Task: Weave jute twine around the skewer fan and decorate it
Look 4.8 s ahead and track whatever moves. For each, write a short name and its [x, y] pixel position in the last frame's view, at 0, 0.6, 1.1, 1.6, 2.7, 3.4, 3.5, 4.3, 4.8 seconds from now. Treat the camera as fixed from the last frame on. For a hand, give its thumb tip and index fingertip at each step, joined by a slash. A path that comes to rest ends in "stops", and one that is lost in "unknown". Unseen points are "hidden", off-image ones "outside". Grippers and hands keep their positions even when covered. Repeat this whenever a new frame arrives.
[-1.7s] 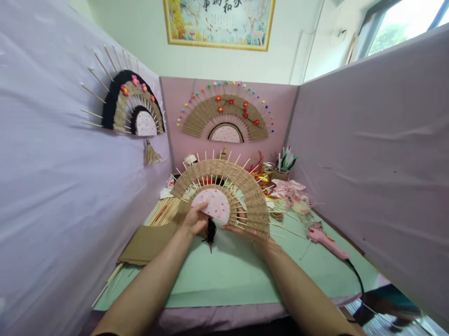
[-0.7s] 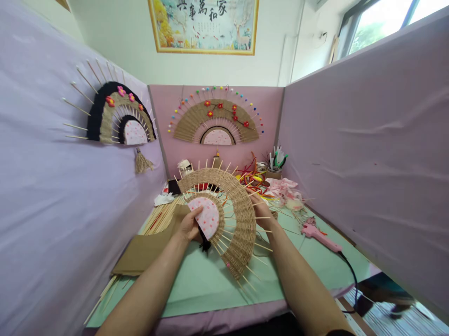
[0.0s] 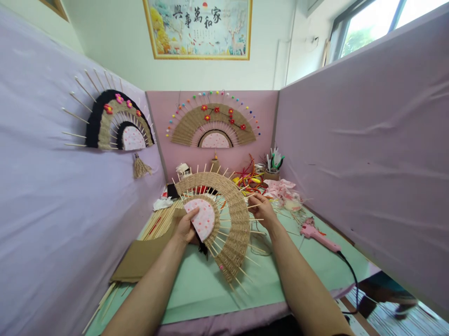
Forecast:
woven jute skewer fan with pink dotted center: [214, 210] [212, 210] [211, 209] [211, 209] [211, 209] [205, 205] [205, 204] [200, 200] [204, 200]
strand of jute twine: [257, 233] [256, 225] [257, 225] [257, 225] [255, 226] [254, 224] [253, 223] [250, 225] [256, 225]
left hand: [200, 210]/[203, 205] [198, 208]/[201, 205] [197, 207]/[201, 204] [197, 207]/[201, 203] [196, 207]/[199, 204] [193, 205]/[193, 201] [193, 205]/[193, 201] [189, 204]/[190, 200] [197, 210]/[200, 206]
right hand: [250, 196]/[249, 198] [253, 194]/[252, 195] [252, 195]/[251, 193] [256, 194]/[251, 193] [255, 194]/[244, 200] [251, 195]/[245, 200] [249, 196]/[246, 201] [245, 200]/[236, 205] [249, 199]/[245, 203]

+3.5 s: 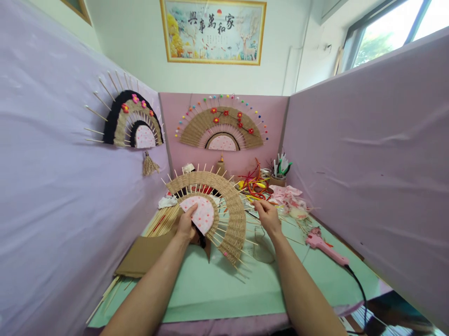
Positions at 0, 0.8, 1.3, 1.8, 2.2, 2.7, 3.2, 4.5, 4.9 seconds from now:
woven jute skewer fan with pink dotted center: [210, 205] [205, 201] [209, 201] [203, 196] [202, 195] [200, 194] [201, 193] [197, 193] [196, 192]
strand of jute twine: [257, 228] [254, 230] [261, 230] [258, 226] [258, 225] [258, 218] [253, 223] [253, 215] [254, 213]
left hand: [198, 205]/[198, 202] [194, 204]/[195, 200] [202, 210]/[205, 207] [201, 208]/[203, 204] [201, 208]/[203, 204] [200, 206]/[200, 203] stops
right hand: [255, 201]/[251, 205] [251, 204]/[242, 208] [254, 204]/[250, 207] [264, 197]/[256, 203] [265, 197]/[262, 206] [266, 198]/[257, 202] [264, 200]/[249, 205] [255, 203]/[251, 209] [255, 206]/[252, 207]

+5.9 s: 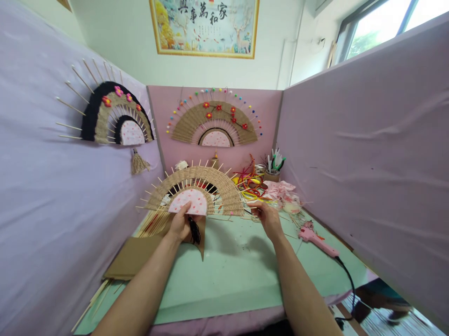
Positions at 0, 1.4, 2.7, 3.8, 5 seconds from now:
woven jute skewer fan with pink dotted center: [192, 190] [190, 192] [195, 195] [201, 198] [198, 195]
strand of jute twine: [253, 212] [247, 210] [250, 218] [251, 219] [244, 221]
right hand: [262, 202]/[248, 204] [249, 211]/[248, 215] [249, 216]/[254, 222] [249, 217]/[251, 224] [243, 219]/[248, 236]

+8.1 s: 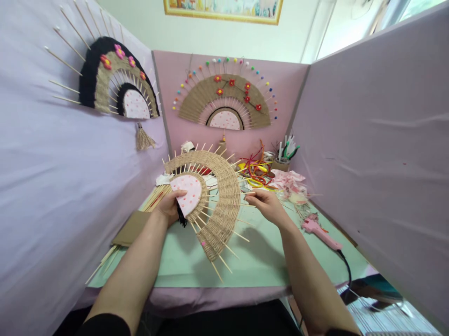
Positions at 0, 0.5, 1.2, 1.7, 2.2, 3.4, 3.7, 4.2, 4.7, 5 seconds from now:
woven jute skewer fan with pink dotted center: [202, 189] [201, 187] [203, 189] [204, 195] [206, 193] [205, 199] [206, 200] [206, 202] [206, 204] [206, 207]
strand of jute twine: [244, 196] [240, 192] [247, 185] [247, 185] [243, 189] [247, 186] [244, 190] [244, 189] [254, 183] [253, 183]
left hand: [187, 194]/[193, 186] [187, 186]/[193, 183] [190, 187]/[194, 184] [190, 190]/[194, 187] [192, 190]/[195, 186] [195, 185]/[195, 181] [195, 185]/[195, 181] [196, 186]/[196, 181] [198, 189]/[198, 185] [199, 190]/[198, 187]
right hand: [247, 196]/[246, 201] [238, 191]/[237, 195] [250, 183]/[250, 186] [250, 185]/[249, 186] [242, 188]/[241, 192] [250, 185]/[248, 187] [245, 188]/[243, 191] [245, 187]/[243, 190] [257, 182]/[255, 183] [256, 182]/[254, 184]

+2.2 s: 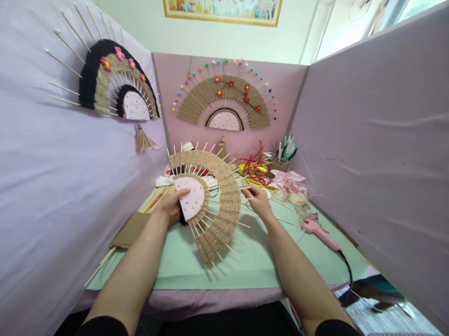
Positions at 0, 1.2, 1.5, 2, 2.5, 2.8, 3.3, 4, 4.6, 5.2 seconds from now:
woven jute skewer fan with pink dotted center: [206, 194] [205, 201] [206, 201] [206, 203] [206, 205] [206, 208] [207, 210] [206, 212] [209, 218] [212, 221]
strand of jute twine: [243, 190] [247, 187] [243, 191] [244, 190] [254, 184] [252, 184] [248, 189] [253, 185] [256, 184] [251, 189]
left hand: [191, 191]/[195, 188] [195, 186]/[194, 182] [194, 186]/[195, 182] [195, 187]/[196, 182] [198, 191]/[197, 186] [198, 191]/[198, 188] [199, 192]/[200, 189] [200, 193]/[201, 189] [204, 197]/[205, 193] [206, 200]/[209, 194]
right hand: [242, 189]/[241, 193] [250, 186]/[248, 188] [244, 189]/[242, 192] [245, 188]/[243, 191] [257, 183]/[254, 184] [255, 183]/[253, 185] [247, 187]/[245, 190] [254, 183]/[252, 186] [258, 183]/[257, 185] [248, 191]/[246, 195]

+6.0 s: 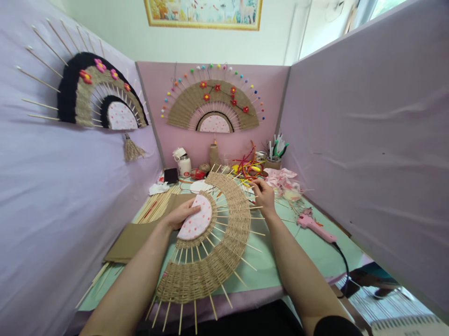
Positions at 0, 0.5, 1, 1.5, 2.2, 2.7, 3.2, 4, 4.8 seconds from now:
woven jute skewer fan with pink dotted center: [210, 231] [213, 235] [212, 235] [215, 240] [209, 235] [203, 234] stops
strand of jute twine: [250, 185] [252, 182] [247, 188] [245, 189] [231, 178] [216, 166] [213, 164] [207, 165] [219, 163]
left hand: [202, 207]/[206, 202] [206, 212]/[210, 205] [205, 211]/[209, 203] [209, 201]/[215, 195] [207, 181]/[215, 182] [197, 181]/[211, 173] [195, 177]/[210, 172] [195, 179]/[208, 174] [195, 178]/[207, 170]
right hand: [251, 183]/[250, 185] [254, 182]/[251, 182] [242, 189]/[242, 192] [241, 188]/[242, 192] [230, 180]/[232, 182] [219, 168]/[218, 167] [218, 166]/[215, 162] [205, 169]/[208, 165] [220, 163]/[221, 163]

